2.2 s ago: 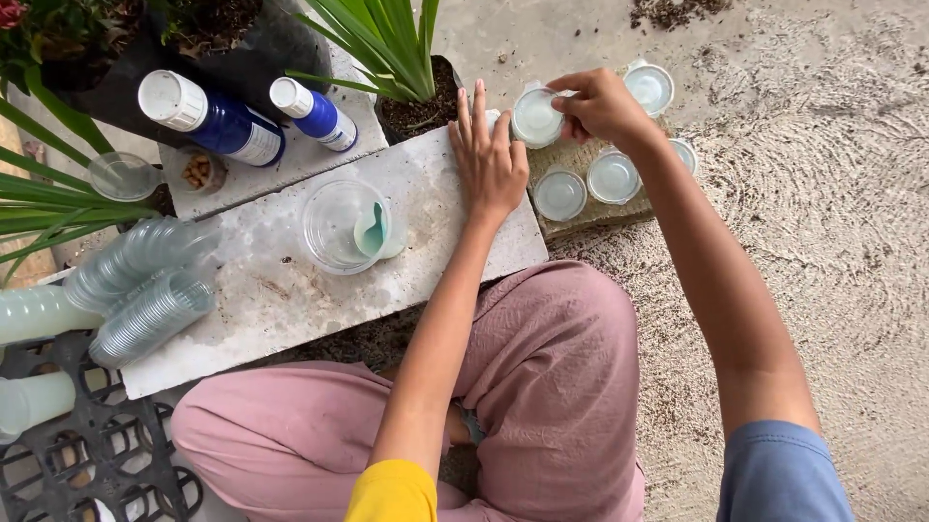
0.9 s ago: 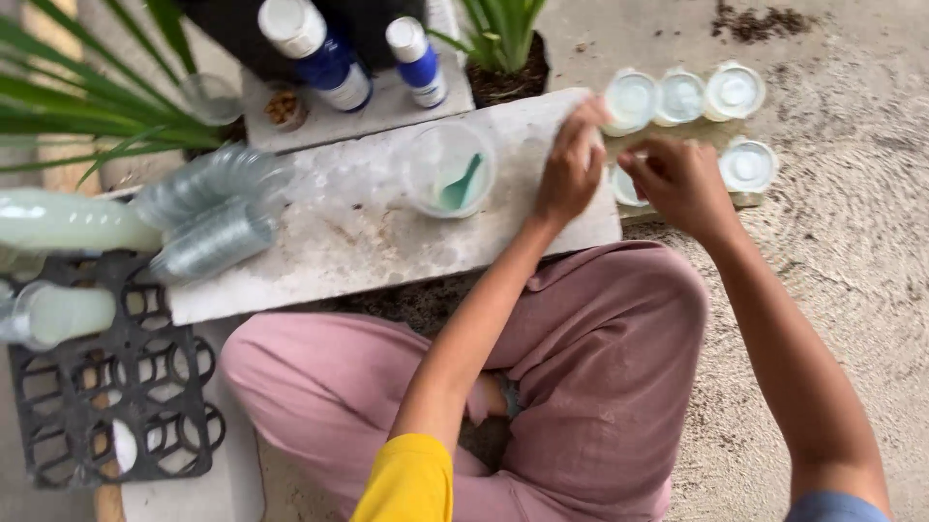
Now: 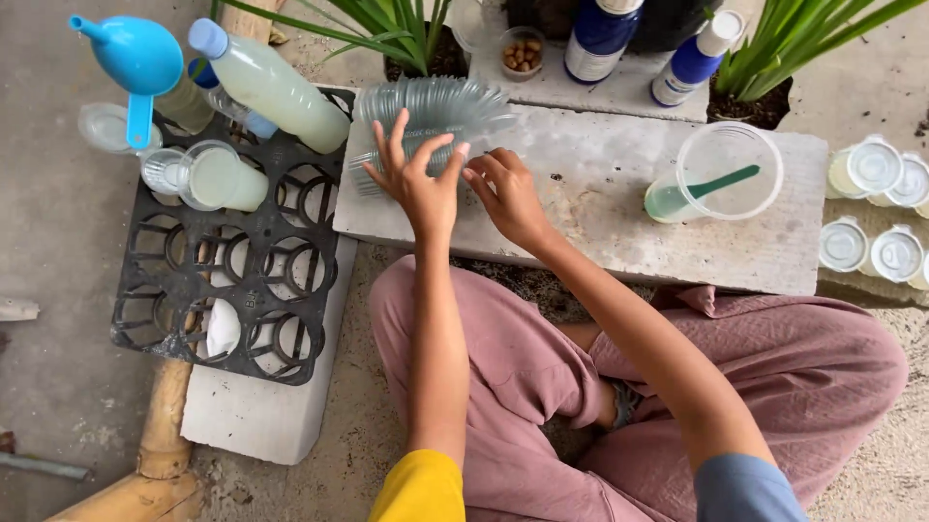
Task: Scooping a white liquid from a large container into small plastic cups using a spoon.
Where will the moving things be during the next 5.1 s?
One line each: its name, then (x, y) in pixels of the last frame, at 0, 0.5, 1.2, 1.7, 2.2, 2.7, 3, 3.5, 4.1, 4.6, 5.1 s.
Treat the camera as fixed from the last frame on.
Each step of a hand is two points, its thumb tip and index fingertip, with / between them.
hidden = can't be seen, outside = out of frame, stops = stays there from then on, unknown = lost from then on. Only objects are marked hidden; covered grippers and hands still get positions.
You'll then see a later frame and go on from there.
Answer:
small clear cup with open hinged lid: (467, 164) (502, 161) (525, 183) (528, 176) (530, 177) stops
teal plastic spoon: (711, 186) (711, 186) (711, 186) (615, 178) (612, 175) (639, 166) (645, 164) (628, 155) (589, 171) (619, 167) (634, 166)
left hand: (465, 143)/(453, 140) (474, 145)/(465, 138) (547, 213)/(531, 160) (549, 200)/(522, 150) (551, 201)/(523, 150) (558, 205)/(529, 155) stops
right hand: (467, 168)/(469, 169) (507, 164)/(506, 175) (546, 176)/(549, 182) (646, 154)/(644, 158) (635, 153)/(628, 166) (704, 135)/(697, 132) (713, 135)/(707, 136) (698, 136)/(690, 133) (624, 183)/(622, 175) (635, 160)/(633, 160) (691, 138)/(685, 134)

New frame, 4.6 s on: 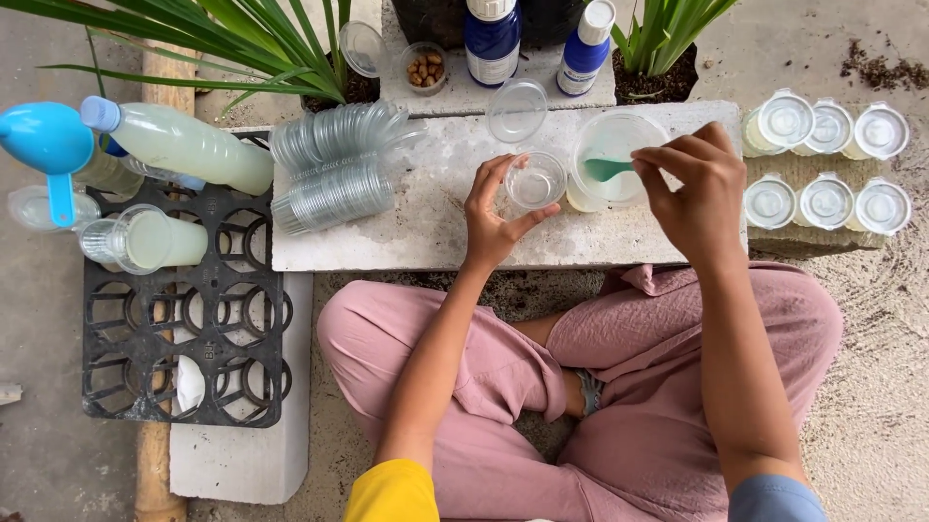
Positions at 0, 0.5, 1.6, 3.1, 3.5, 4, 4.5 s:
teal plastic spoon: (621, 167) (638, 163) (588, 177) (651, 151) (643, 157) (587, 176) (641, 150)
right hand: (639, 157)/(636, 157) (700, 130)/(693, 126) (627, 186)/(625, 178) (725, 118)/(722, 113) (720, 126)/(720, 119) (626, 187)/(618, 191) (673, 131)/(672, 135)

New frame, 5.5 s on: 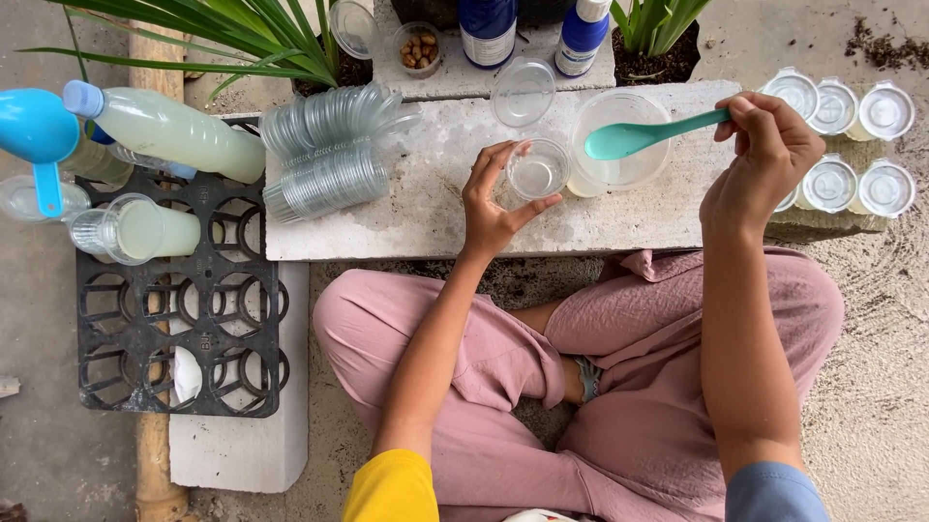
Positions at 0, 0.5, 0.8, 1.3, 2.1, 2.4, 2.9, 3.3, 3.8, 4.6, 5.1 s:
teal plastic spoon: (653, 133) (598, 160) (578, 172) (636, 138) (647, 143) (654, 137) (578, 159) (598, 158) (625, 144) (644, 142) (616, 145)
right hand: (740, 104)/(731, 97) (653, 161)/(650, 158) (617, 191)/(611, 193) (675, 111)/(666, 117) (722, 104)/(718, 99) (733, 101)/(731, 98) (622, 160)/(615, 160) (653, 163)/(652, 162) (645, 109)/(640, 120) (718, 104)/(717, 101) (686, 126)/(679, 131)

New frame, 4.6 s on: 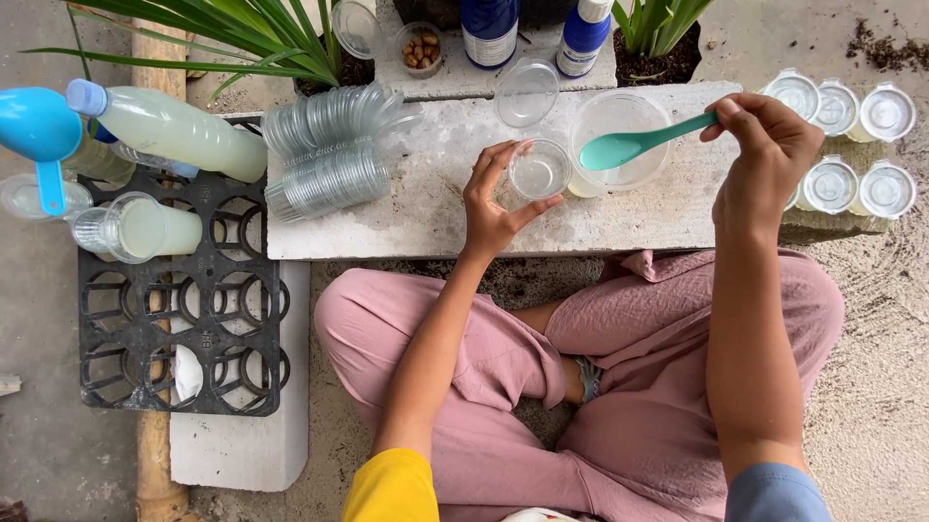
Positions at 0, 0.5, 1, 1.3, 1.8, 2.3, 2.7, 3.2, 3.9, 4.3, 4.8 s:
teal plastic spoon: (646, 141) (618, 144) (594, 159) (657, 124) (611, 157) (643, 141) (635, 139) (582, 169) (612, 149) (633, 146) (643, 137)
right hand: (720, 102)/(719, 100) (688, 125)/(681, 130) (640, 161)/(639, 167) (723, 105)/(712, 118) (637, 129)/(623, 137) (716, 106)/(715, 100) (716, 109)/(715, 105) (623, 177)/(626, 175) (633, 119)/(623, 133) (695, 105)/(689, 109) (719, 103)/(716, 97)

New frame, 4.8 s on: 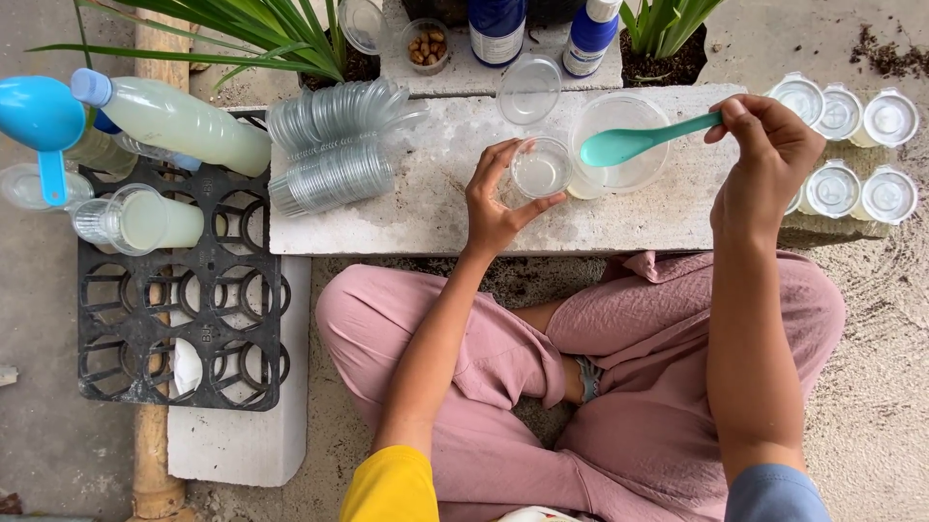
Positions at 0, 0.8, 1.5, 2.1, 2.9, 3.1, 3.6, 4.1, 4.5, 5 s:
teal plastic spoon: (649, 138) (606, 157) (613, 159) (645, 146) (581, 168) (617, 155) (621, 150) (606, 164) (634, 149) (622, 141)
right hand: (726, 105)/(722, 99) (668, 158)/(663, 166) (637, 131)/(624, 141) (717, 111)/(713, 107) (626, 180)/(615, 179) (682, 159)/(674, 167) (636, 120)/(629, 128) (631, 137)/(620, 149) (700, 121)/(698, 116) (698, 125)/(696, 124)

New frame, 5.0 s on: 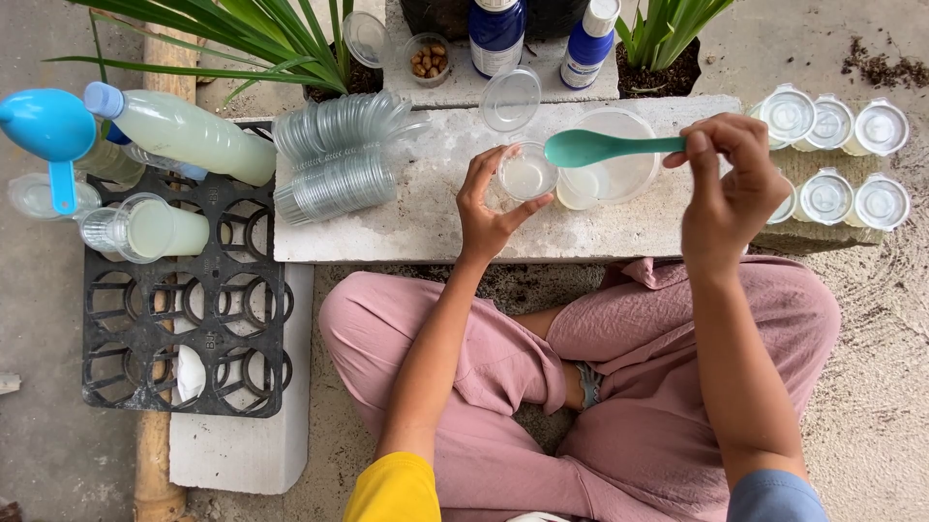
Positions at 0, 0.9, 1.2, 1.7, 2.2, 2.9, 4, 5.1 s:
teal plastic spoon: (615, 146) (619, 161) (599, 169) (634, 155) (606, 149) (580, 156) (631, 170) (538, 193)
large clear plastic container: (605, 157) (605, 157) (605, 157) (605, 157) (605, 157) (605, 157) (638, 184) (549, 221)
left hand: (549, 197)/(517, 148) (548, 196)/(514, 147) (548, 195)/(515, 148) (548, 195)/(513, 147) (548, 196)/(513, 151) (546, 194)/(495, 139) (552, 198)/(474, 128) (522, 242)/(508, 171)
right hand: (689, 131)/(686, 130) (639, 132)/(640, 137) (622, 140)/(613, 138) (703, 117)/(697, 114) (681, 134)/(677, 134) (632, 154)/(628, 153) (663, 155)/(652, 149) (577, 195)/(577, 199)

